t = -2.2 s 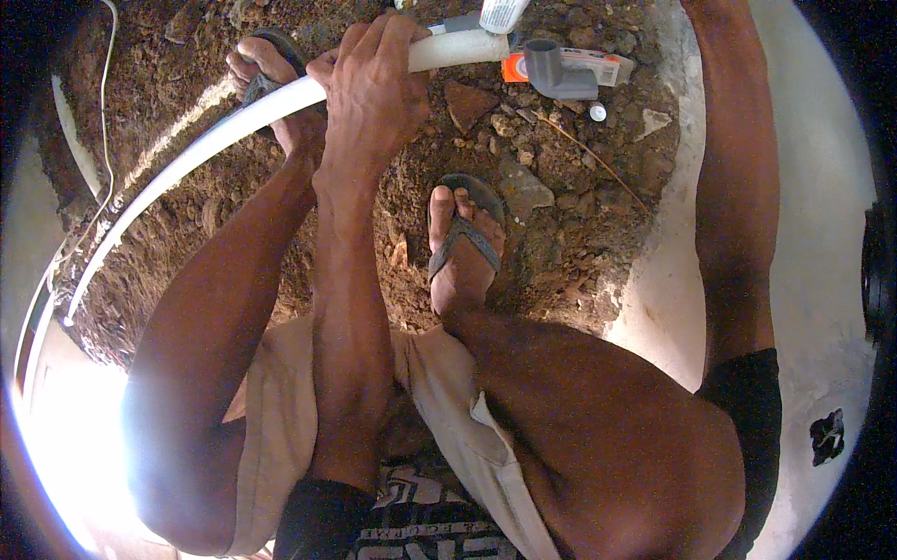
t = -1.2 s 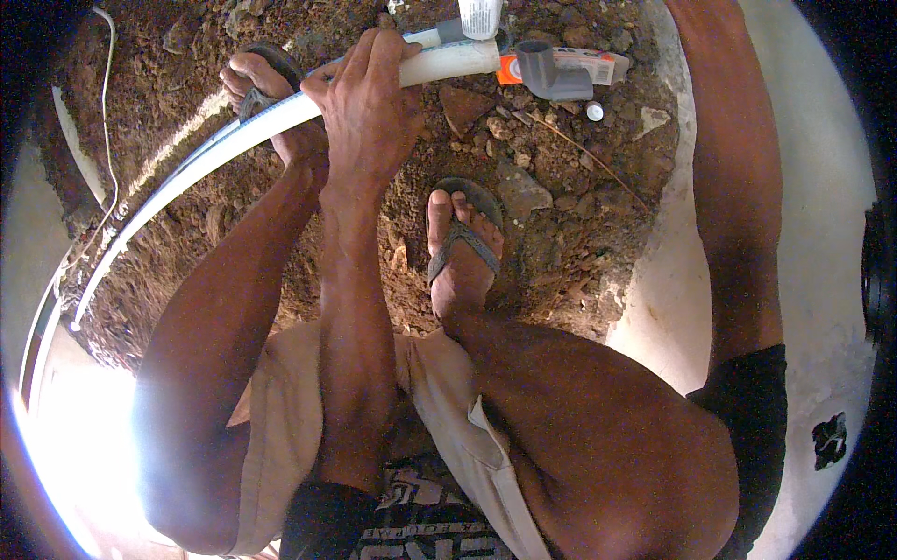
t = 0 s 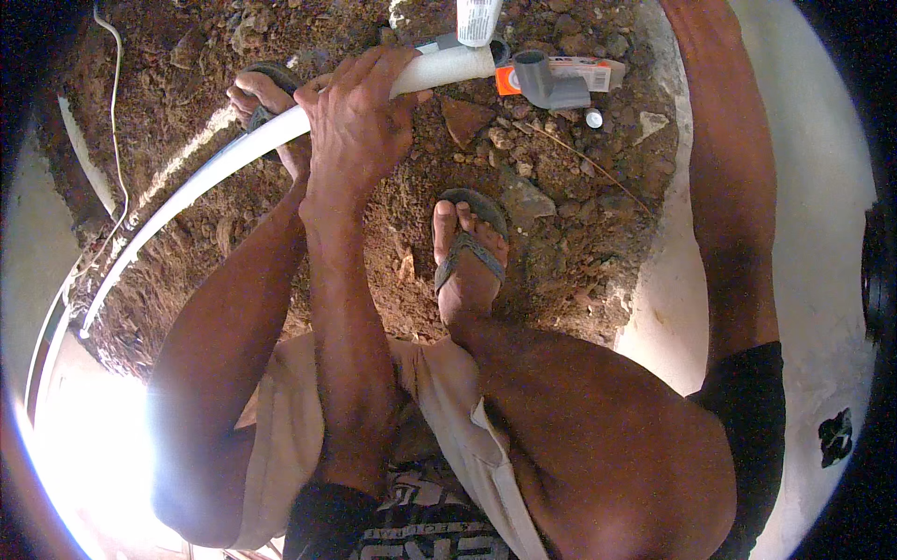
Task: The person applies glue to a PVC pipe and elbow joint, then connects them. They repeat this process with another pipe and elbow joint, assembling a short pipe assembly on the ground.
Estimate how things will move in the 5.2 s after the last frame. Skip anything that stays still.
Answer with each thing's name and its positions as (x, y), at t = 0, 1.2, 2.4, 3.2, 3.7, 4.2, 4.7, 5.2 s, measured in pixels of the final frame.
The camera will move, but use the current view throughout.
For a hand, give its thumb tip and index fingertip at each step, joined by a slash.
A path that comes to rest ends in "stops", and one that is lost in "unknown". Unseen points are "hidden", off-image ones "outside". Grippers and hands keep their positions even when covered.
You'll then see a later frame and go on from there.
thick white PVC pipe: (235, 155) (226, 146) (225, 147) (201, 157) (191, 163) (184, 180) (167, 202) (167, 203)
white and orange glue tube: (478, 17) (537, 37) (516, 99) (544, 90) (521, 87) (512, 88) (526, 97) (545, 105)
left hand: (404, 97)/(410, 57) (404, 72)/(391, 37) (410, 65)/(394, 31) (386, 59)/(372, 19) (373, 55)/(357, 19) (361, 59)/(346, 24) (352, 59)/(342, 27) (400, 72)/(372, 32)
right hand: outside (534, 45)/(532, 23) (521, 119)/(538, 100) (506, 116)/(536, 102) (489, 104)/(505, 94) (480, 103)/(492, 95) (484, 113)/(505, 106) (493, 124)/(520, 118)

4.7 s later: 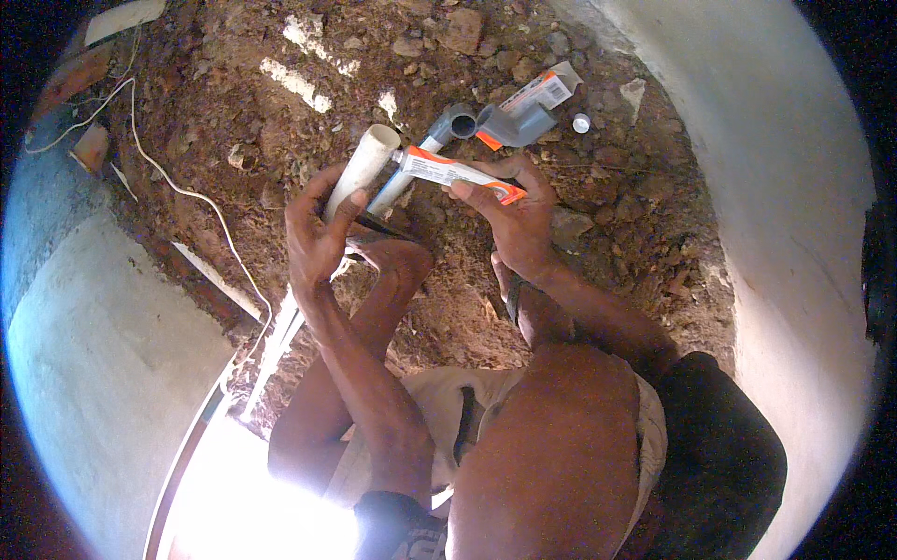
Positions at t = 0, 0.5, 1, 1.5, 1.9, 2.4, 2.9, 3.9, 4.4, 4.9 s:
thick white PVC pipe: (289, 308) (286, 309) (285, 311) (285, 313) (296, 277) (321, 263) (324, 264) (325, 258) stops
white and orange glue tube: (457, 174) (462, 177) (470, 171) (471, 163) (529, 123) outside (527, 2) (539, 1) stops
left hand: (361, 194)/(349, 172) (388, 192)/(363, 172) (382, 198)/(364, 178) (389, 195)/(375, 176) (392, 178)/(371, 171) (412, 177)/(391, 166) (412, 175)/(390, 165) (415, 174)/(394, 163) stops
right hand: (461, 187)/(476, 172) (469, 192)/(482, 179) (474, 189)/(490, 172) (476, 182)/(492, 164) (538, 152)/(523, 99) (517, 9)/outside (522, 9)/(533, 5) (530, 125)/(541, 93) (535, 167)/(544, 133) (517, 145)/(499, 96)

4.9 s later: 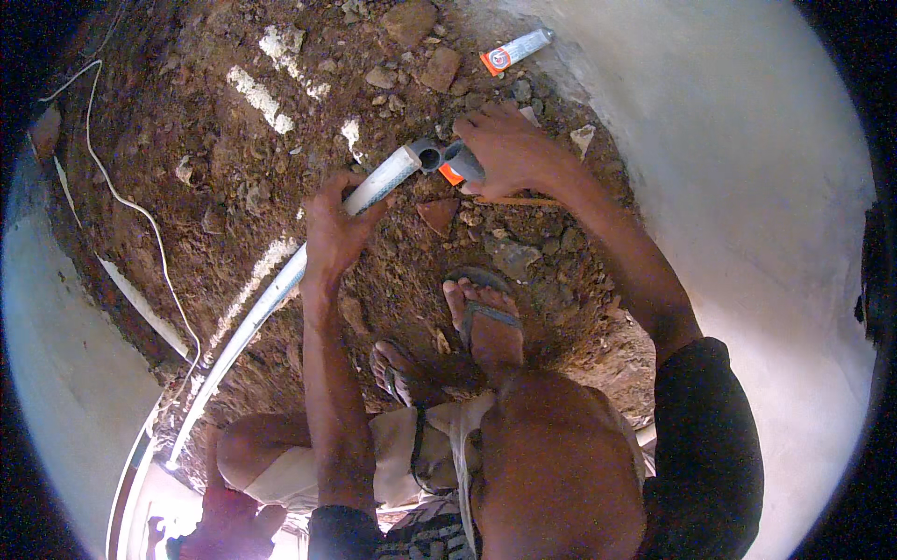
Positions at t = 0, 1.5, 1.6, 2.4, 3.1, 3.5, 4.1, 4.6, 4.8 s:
thick white PVC pipe: (285, 283) (281, 294) (279, 294) (287, 300) (292, 300) (295, 306) (301, 307) (307, 308) (308, 307)
large gray PVC elbow: (465, 162) (476, 149) (476, 150) (465, 158) (483, 162) (480, 175) (478, 184) stops
left hand: (386, 202)/(365, 187) (399, 207)/(372, 185) (400, 207)/(373, 186) (406, 215)/(382, 193) (402, 228)/(390, 203) (408, 238)/(392, 212) (411, 249)/(397, 222) (414, 251)/(402, 228) (415, 250)/(404, 231)
right hand: (476, 181)/(463, 133) (491, 124)/(491, 135) (490, 125)/(490, 135) (476, 138)/(479, 142) (484, 138)/(480, 146) (455, 146)/(463, 158) (451, 160)/(456, 174) stops

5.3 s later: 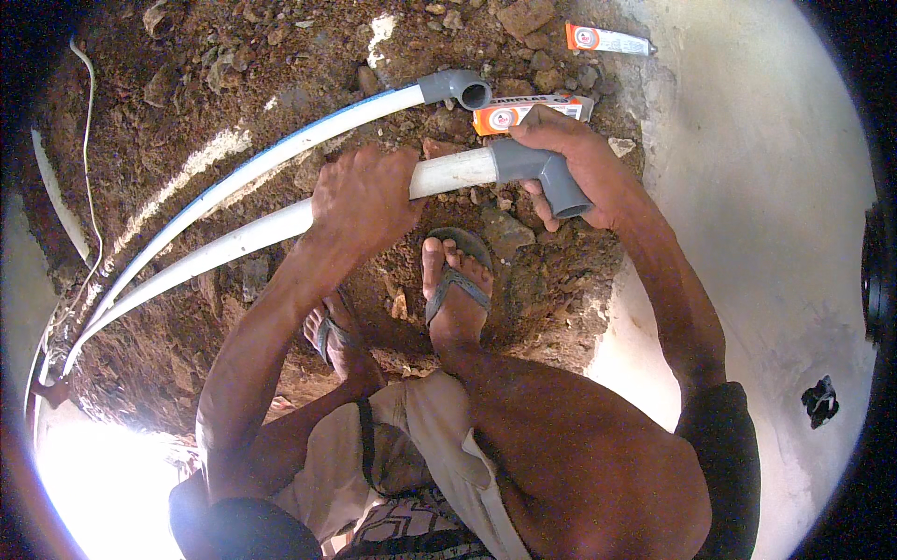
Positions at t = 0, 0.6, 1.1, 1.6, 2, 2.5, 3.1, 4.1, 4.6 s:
thick white PVC pipe: (255, 235) (256, 239) (256, 241) (256, 254) (256, 259) (261, 269) (263, 272) stops
large gray PVC elbow: (544, 169) (543, 176) (543, 180) (552, 192) (559, 196) (561, 213) (558, 219) (555, 230) (558, 227)
left hand: (409, 197)/(399, 173) (410, 204)/(402, 180) (409, 206)/(401, 182) (416, 227)/(404, 201) (424, 235)/(409, 211) (429, 255)/(409, 223) (426, 259)/(410, 226) (428, 263)/(412, 239) (430, 258)/(412, 234)
right hand: (521, 127)/(514, 138) (519, 133)/(517, 150) (519, 130)/(517, 150) (534, 142)/(519, 157) (555, 148)/(527, 165) (552, 159)/(522, 160) (550, 148)/(513, 162) (545, 172)/(516, 176) (547, 166)/(519, 172)

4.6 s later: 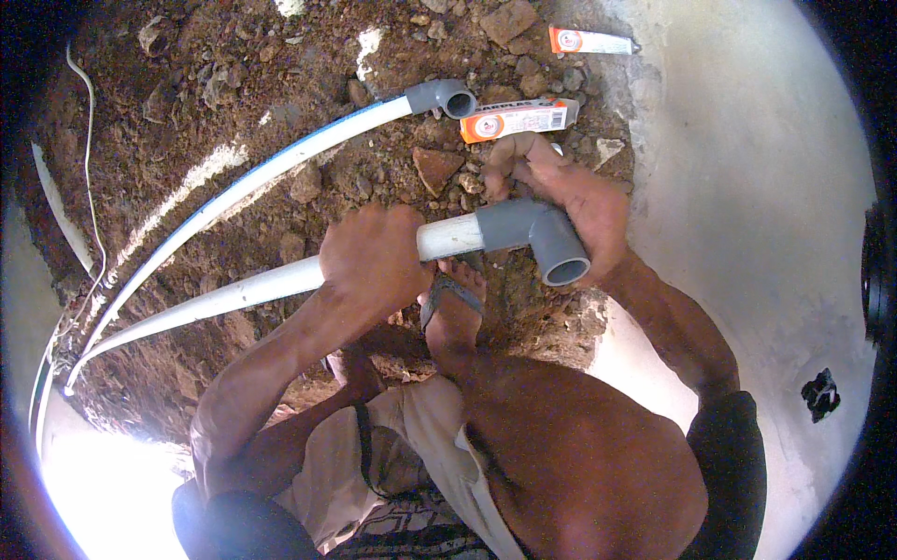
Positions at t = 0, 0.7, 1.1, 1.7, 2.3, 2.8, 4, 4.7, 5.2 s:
thick white PVC pipe: (264, 286) (247, 267) (252, 274) (215, 325) (255, 372) (260, 371) (261, 356) (255, 308) (254, 320)
large gray PVC elbow: (540, 230) (525, 194) (527, 200) (550, 251) (553, 328) (546, 330) (553, 309) (558, 238) (549, 271)
left hand: (420, 265)/(402, 241) (404, 237)/(394, 201) (374, 279)/(350, 267) (364, 318)/(348, 302) (371, 374)/(367, 351) (376, 376)/(374, 351) (373, 359)/(369, 326) (361, 276)/(350, 268) (357, 288)/(348, 286)
right hand: (527, 170)/(500, 177) (518, 165)/(506, 186) (529, 186)/(512, 192) (561, 233)/(552, 233) (563, 316)/(564, 317) (559, 320)/(566, 319) (560, 298)/(555, 285) (570, 225)/(560, 193) (577, 296)/(539, 267)

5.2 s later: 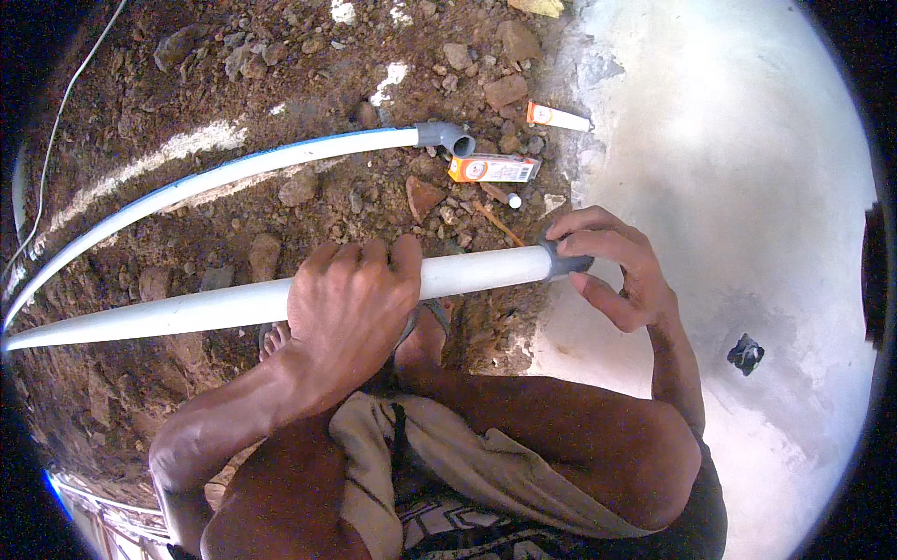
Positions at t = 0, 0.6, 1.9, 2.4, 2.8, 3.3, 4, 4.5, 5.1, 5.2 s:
thick white PVC pipe: (259, 302) (261, 304) (259, 293) (245, 275) (246, 274) (244, 271) (235, 253) (231, 245) (207, 241) (199, 243)
large gray PVC elbow: (565, 259) (566, 253) (559, 249) (565, 229) (561, 227) (561, 225) (552, 219) (553, 206) stops
left hand: (389, 276)/(385, 272) (387, 280)/(383, 273) (388, 291)/(379, 263) (371, 279)/(382, 237) (390, 270)/(380, 241) (390, 266)/(381, 236) (383, 249)/(373, 225) (390, 240)/(373, 218) (394, 237)/(371, 213) (394, 237)/(369, 212)
right hand: (579, 278)/(564, 252) (581, 283)/(553, 278) (581, 280)/(565, 260) (580, 259)/(534, 198) (578, 257)/(525, 209) (585, 252)/(536, 209) (596, 256)/(540, 196) (599, 239)/(560, 194) (596, 216)/(554, 175) (600, 210)/(564, 168)

